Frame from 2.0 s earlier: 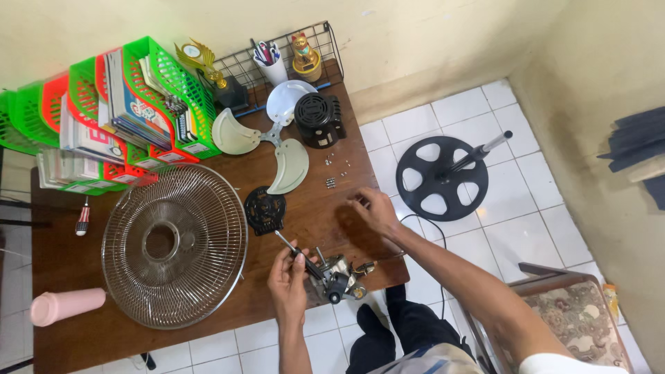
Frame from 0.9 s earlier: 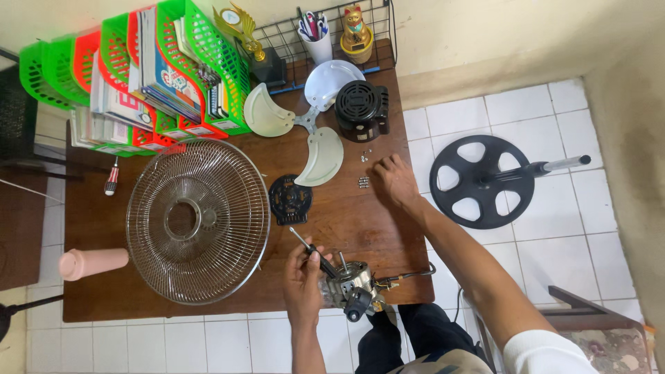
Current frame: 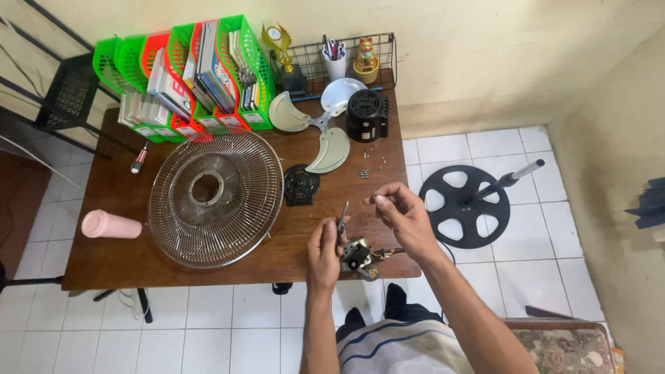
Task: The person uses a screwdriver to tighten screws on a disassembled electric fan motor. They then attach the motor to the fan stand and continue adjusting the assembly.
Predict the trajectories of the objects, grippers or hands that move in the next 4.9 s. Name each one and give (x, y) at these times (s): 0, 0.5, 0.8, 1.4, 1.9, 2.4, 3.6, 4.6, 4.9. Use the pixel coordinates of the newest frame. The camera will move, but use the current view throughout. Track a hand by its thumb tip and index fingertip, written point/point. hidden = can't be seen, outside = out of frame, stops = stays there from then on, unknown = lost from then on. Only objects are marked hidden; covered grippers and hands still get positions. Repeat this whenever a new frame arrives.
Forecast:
black-handled screwdriver: (341, 224) (336, 245) (336, 263) (335, 268) (332, 280) (330, 293) (364, 313) (399, 307) (408, 305)
small silver screw: (372, 198) (363, 229) (370, 244) (364, 250) (347, 264) (318, 262) (331, 278) (365, 277) (375, 273)
left hand: (329, 223)/(348, 222) (333, 250)/(342, 245) (345, 267)/(346, 255) (332, 263)/(343, 269) (344, 273)/(348, 257) (318, 269)/(324, 264) (328, 285)/(327, 276) (363, 285)/(365, 274) (373, 280)/(378, 272)
right hand: (379, 199)/(378, 198) (376, 246)/(369, 233) (380, 255)/(373, 245) (372, 261)/(367, 248) (355, 268)/(357, 254) (323, 315)/(327, 290) (359, 321)/(359, 306) (396, 318)/(396, 302) (408, 315)/(406, 291)

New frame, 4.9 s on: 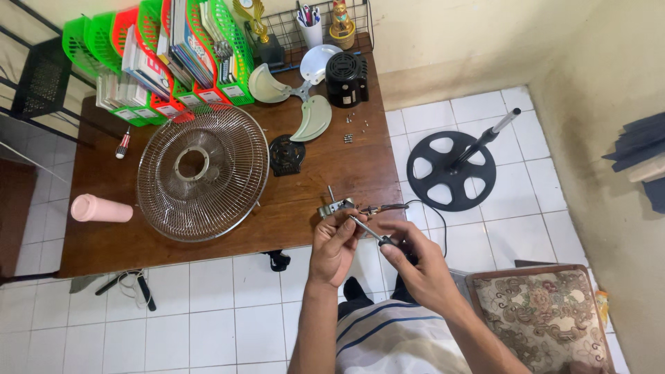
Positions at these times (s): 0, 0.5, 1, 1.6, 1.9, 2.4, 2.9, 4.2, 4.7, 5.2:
black-handled screwdriver: (383, 240) (405, 248) (391, 236) (373, 236) hidden hidden hidden hidden hidden hidden
small silver screw: (351, 216) (374, 225) (369, 220) hidden hidden hidden hidden hidden hidden hidden
left hand: (350, 223)/(354, 215) (372, 232)/(377, 221) (343, 233)/(335, 216) (357, 228)/(344, 212) (348, 233)/(348, 213) (356, 233)/(334, 202) (361, 230)/(340, 203) (360, 233)/(344, 204) (348, 235)/(343, 202) (347, 236)/(343, 203)
right hand: (383, 248)/(381, 228) (394, 254)/(380, 219) (387, 242)/(370, 215) (368, 238)/(359, 213) (359, 222)/(349, 200) (354, 210)/(349, 210) (363, 217)/(364, 217) (363, 207)/(360, 203) (355, 213)/(349, 199) (351, 211)/(355, 202)

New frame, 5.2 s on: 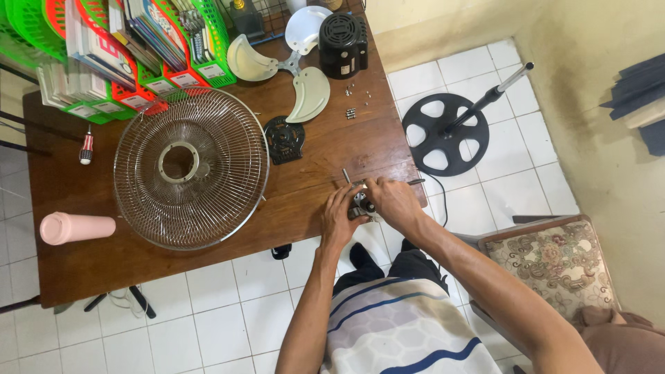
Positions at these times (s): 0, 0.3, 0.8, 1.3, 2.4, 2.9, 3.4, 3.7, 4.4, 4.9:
right hand: (370, 196)/(374, 186) (378, 202)/(373, 184) (378, 198)/(377, 187) (381, 200)/(370, 188) (362, 196)/(371, 189) (365, 211)/(363, 190) (371, 202)/(365, 187) (362, 192)/(365, 184) (369, 206)/(368, 185) (367, 204)/(371, 190)

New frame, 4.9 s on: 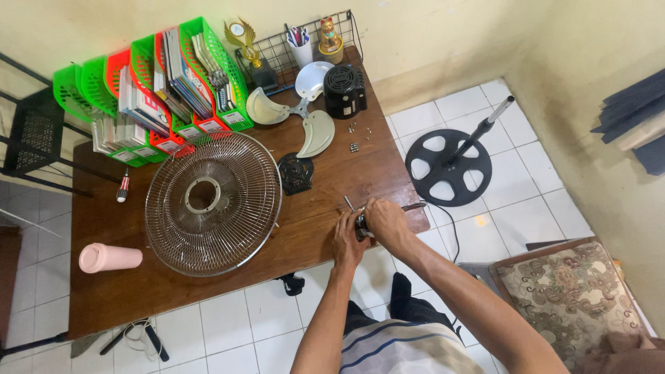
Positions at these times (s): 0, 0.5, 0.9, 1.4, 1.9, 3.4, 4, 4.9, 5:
right hand: (374, 222)/(377, 209) (378, 231)/(374, 209) (378, 226)/(372, 204) (375, 215)/(375, 205) (378, 215)/(379, 208) (371, 215)/(377, 199) (382, 214)/(383, 206) (383, 208)/(393, 206) (386, 212)/(389, 202)

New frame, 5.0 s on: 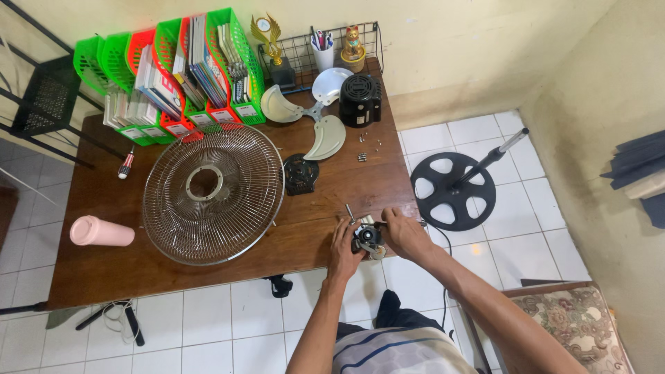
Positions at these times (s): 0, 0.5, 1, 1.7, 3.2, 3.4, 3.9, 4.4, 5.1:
right hand: (384, 229)/(388, 220) (373, 246)/(370, 225) (373, 232)/(381, 225) (371, 231)/(375, 230) (370, 227)/(376, 227) (370, 229)/(374, 228) (375, 230)/(375, 221) (377, 232)/(382, 232) (380, 231)/(382, 233)

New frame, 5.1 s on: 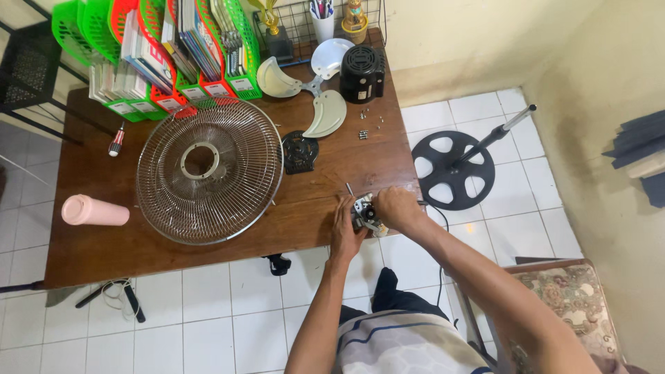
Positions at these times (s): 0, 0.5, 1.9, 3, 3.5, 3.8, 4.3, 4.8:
black-handled screwdriver: hidden (393, 201) (413, 237) (398, 150) (396, 157) (395, 156) (399, 153) (375, 148)
small silver screw: hidden hidden hidden hidden hidden hidden (362, 131) (347, 150)
left hand: (367, 228)/(353, 197) (366, 229)/(347, 197) (331, 237)/(324, 220) (363, 138)/(360, 130) (376, 129)/(373, 125) (374, 128)/(374, 125) (364, 131)/(363, 131) (343, 157)/(340, 147)
right hand: (381, 206)/(383, 208) (394, 211)/(394, 211) (403, 245)/(401, 242) (390, 156)/(390, 155) (391, 163)/(390, 162) (389, 161)/(389, 163) (393, 158)/(390, 159) (358, 154)/(358, 163)

